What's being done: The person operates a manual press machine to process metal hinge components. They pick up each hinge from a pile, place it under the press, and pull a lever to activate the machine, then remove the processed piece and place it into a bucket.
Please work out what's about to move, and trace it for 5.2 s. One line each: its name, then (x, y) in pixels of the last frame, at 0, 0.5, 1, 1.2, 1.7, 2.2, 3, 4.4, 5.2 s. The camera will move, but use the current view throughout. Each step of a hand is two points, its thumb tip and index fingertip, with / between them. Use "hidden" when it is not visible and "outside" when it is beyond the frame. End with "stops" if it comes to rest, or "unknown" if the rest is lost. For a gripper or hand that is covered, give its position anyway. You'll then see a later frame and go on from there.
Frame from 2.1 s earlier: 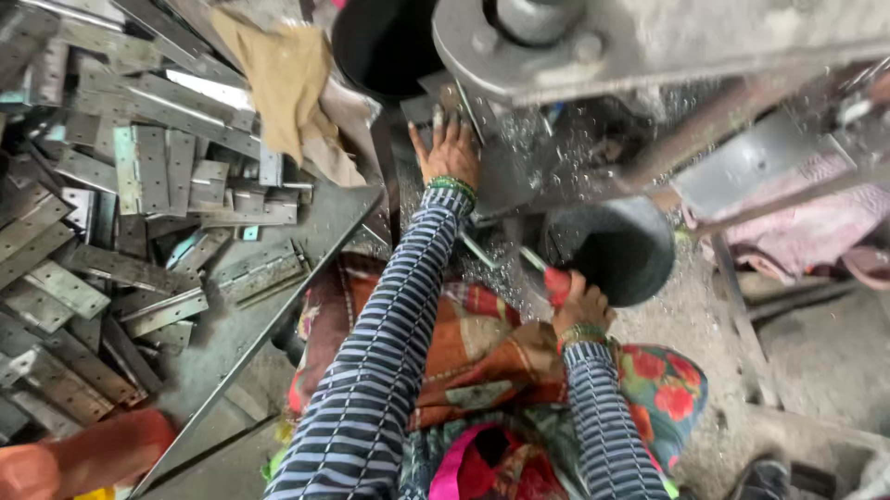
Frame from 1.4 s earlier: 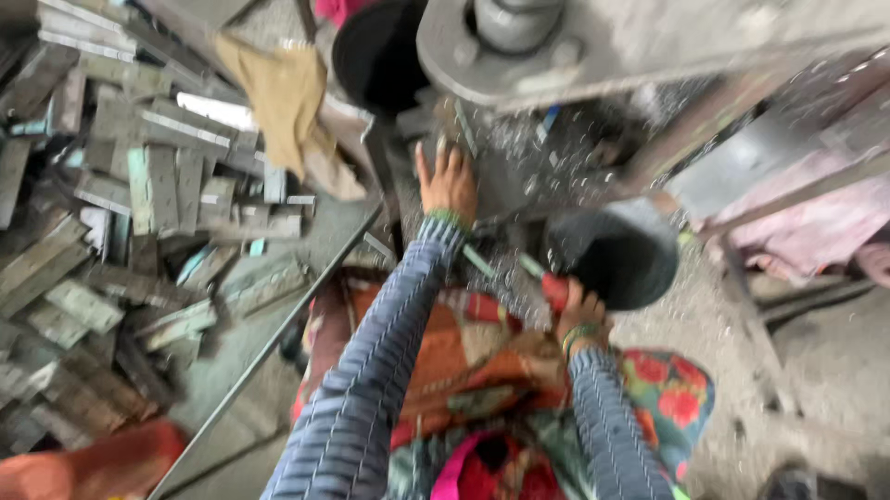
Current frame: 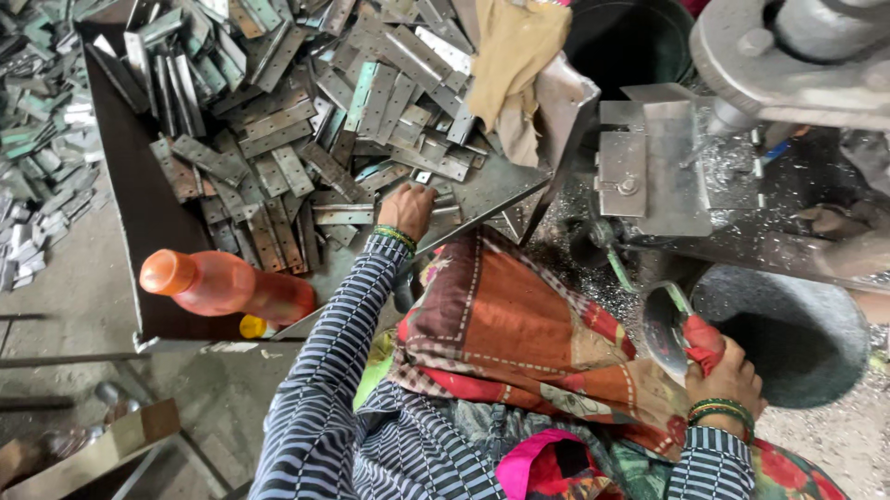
grey steel hinge: (434, 204) (524, 187) (659, 204) (662, 203) (673, 201) (670, 198) (668, 182) (673, 203) (679, 203)
left hand: (426, 205)/(429, 199) (513, 200)/(511, 182) (666, 236)/(655, 191) (655, 257)/(667, 213) (688, 241)/(668, 200) (668, 249)/(664, 207) (681, 225)/(665, 190) (661, 264)/(653, 208) (698, 271)/(690, 233)

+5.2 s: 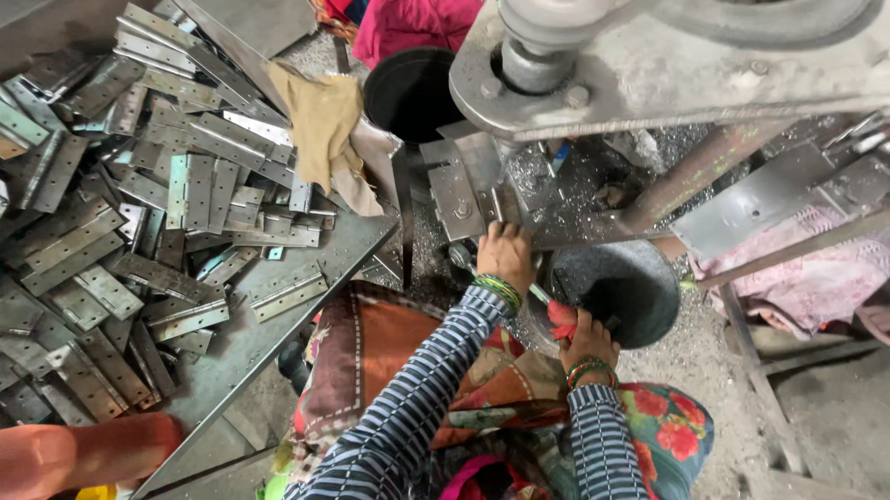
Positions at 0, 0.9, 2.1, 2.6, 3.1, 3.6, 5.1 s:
grey steel hinge: (501, 208) (494, 200) (482, 171) (482, 162) (475, 167) (462, 152) hidden
pale olive steel hinge: (289, 293) (289, 293) (289, 293) (289, 293) (289, 293) (289, 293) (359, 224)
left hand: (536, 259)/(520, 229) (512, 237)/(492, 209) (475, 202)/(481, 180) (473, 210)/(484, 180) (478, 220)/(477, 191) (502, 203)/(486, 173) (377, 246)/(356, 237)

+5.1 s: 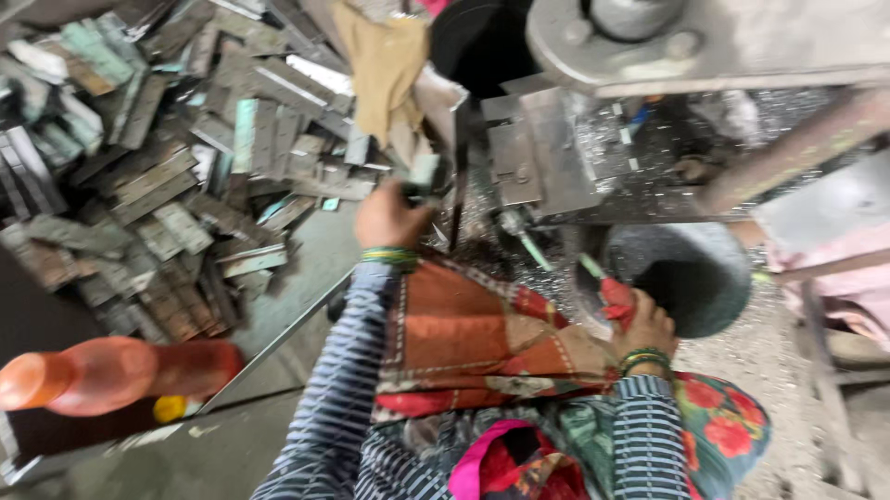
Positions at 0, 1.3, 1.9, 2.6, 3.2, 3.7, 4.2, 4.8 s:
press lever with red-wrapped grip: (597, 271) (599, 270) (600, 272) (602, 265) (602, 264) (599, 274) (589, 280) (579, 276)
pale olive steel hinge: (420, 181) (559, 169) (561, 167) (552, 145) (549, 134) (547, 132) (529, 137) (548, 140)
left hand: (434, 205)/(413, 194) (575, 215)/(554, 178) (570, 216)/(554, 182) (574, 184)/(551, 160) (561, 180)/(547, 154) (542, 174)/(546, 146) (539, 158)/(534, 128) (535, 155)/(532, 122)
right hand: (612, 326)/(639, 290) (620, 322)/(643, 291) (620, 322)/(643, 292) (629, 320)/(648, 286) (629, 310)/(649, 282) (616, 322)/(642, 293) (609, 328)/(629, 294) (598, 331)/(618, 295)

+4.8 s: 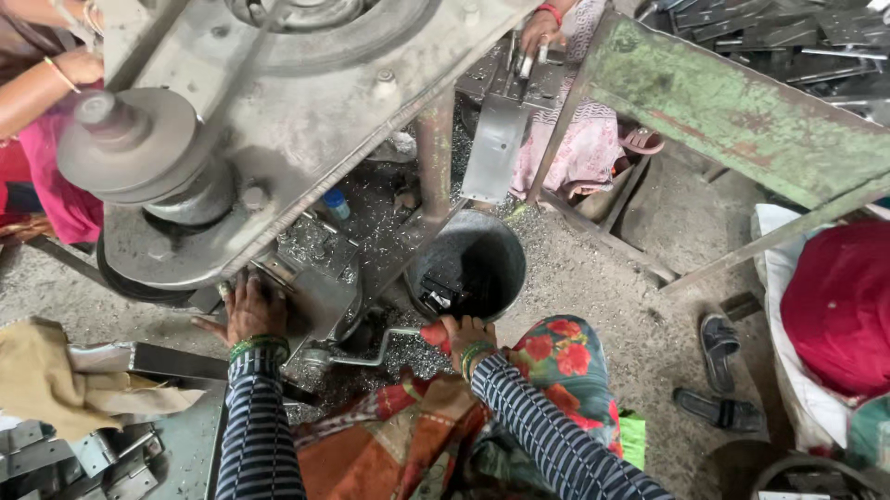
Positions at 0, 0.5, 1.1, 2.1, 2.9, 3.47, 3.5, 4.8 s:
press lever with red-wrapped grip: (407, 332) (404, 329) (401, 328) (409, 323) (407, 318) (413, 312) (412, 311) (417, 320)
pale olive steel hinge: (275, 272) (339, 322) (297, 290) (314, 287) (310, 292) (294, 279) (287, 276) (252, 258)
left hand: (280, 287)/(254, 265) (327, 355)/(319, 334) (346, 301)/(312, 290) (352, 304)/(310, 297) (345, 323)/(306, 302) (341, 299)/(299, 292) (339, 296)/(296, 291) (282, 285)/(271, 269)
right hand: (457, 355)/(444, 317) (456, 344)/(440, 308) (451, 353)/(442, 312) (446, 343)/(449, 309) (453, 336)/(448, 302) (461, 331)/(454, 299) (461, 329)/(452, 297) (463, 344)/(450, 305)

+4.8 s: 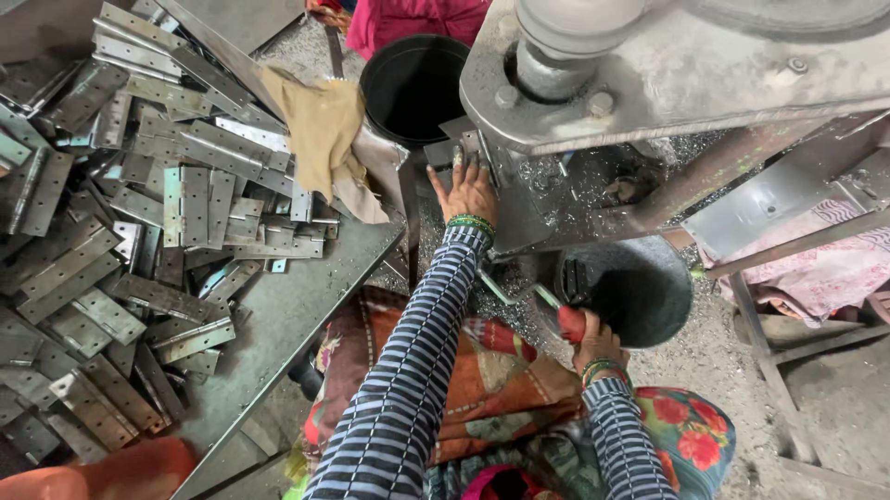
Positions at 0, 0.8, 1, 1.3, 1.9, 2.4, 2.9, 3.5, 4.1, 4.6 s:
copper-tinted steel hinge: hidden hidden hidden hidden (254, 215) (318, 267) (304, 269) (365, 264) (515, 215) (512, 208)
mint-tinted steel hinge: (185, 207) (185, 207) (185, 207) (185, 207) (260, 253) (318, 290) (311, 286) stops
left hand: (483, 190)/(481, 171) (492, 248)/(487, 219) (405, 265)/(400, 236) (241, 230)/(216, 201) (254, 251)/(228, 231) (304, 279)/(294, 252) (299, 292)/(280, 260) (355, 281)/(346, 254) (521, 260)/(507, 223) (526, 249)/(505, 219)

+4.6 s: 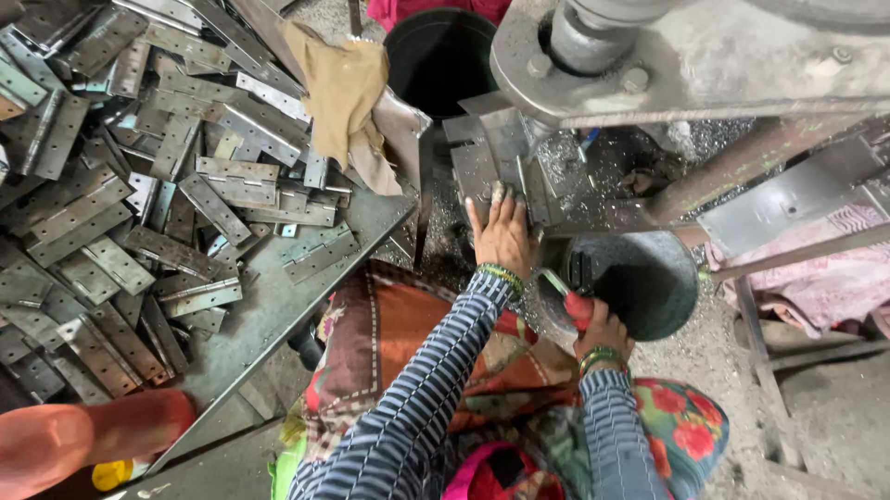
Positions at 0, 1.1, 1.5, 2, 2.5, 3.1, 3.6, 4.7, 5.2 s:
copper-tinted steel hinge: (526, 192) (510, 156) (504, 146) (500, 140) (556, 253) (526, 194) (518, 189) (506, 170) (497, 155)
left hand: (537, 234)/(518, 203) (518, 191)/(510, 167) (504, 181)/(504, 156) (512, 172)/(500, 144) (530, 250)/(550, 239) (551, 244)/(540, 203) (528, 228)/(513, 189) (512, 200)/(500, 168) (504, 173)/(500, 144)
right hand: (577, 342)/(598, 304) (580, 335)/(598, 299) (591, 325)/(612, 294) (585, 328)/(602, 294) (575, 327)/(597, 296) (579, 330)/(600, 296) (570, 335)/(595, 299) (573, 330)/(599, 300) (570, 324)/(593, 301)

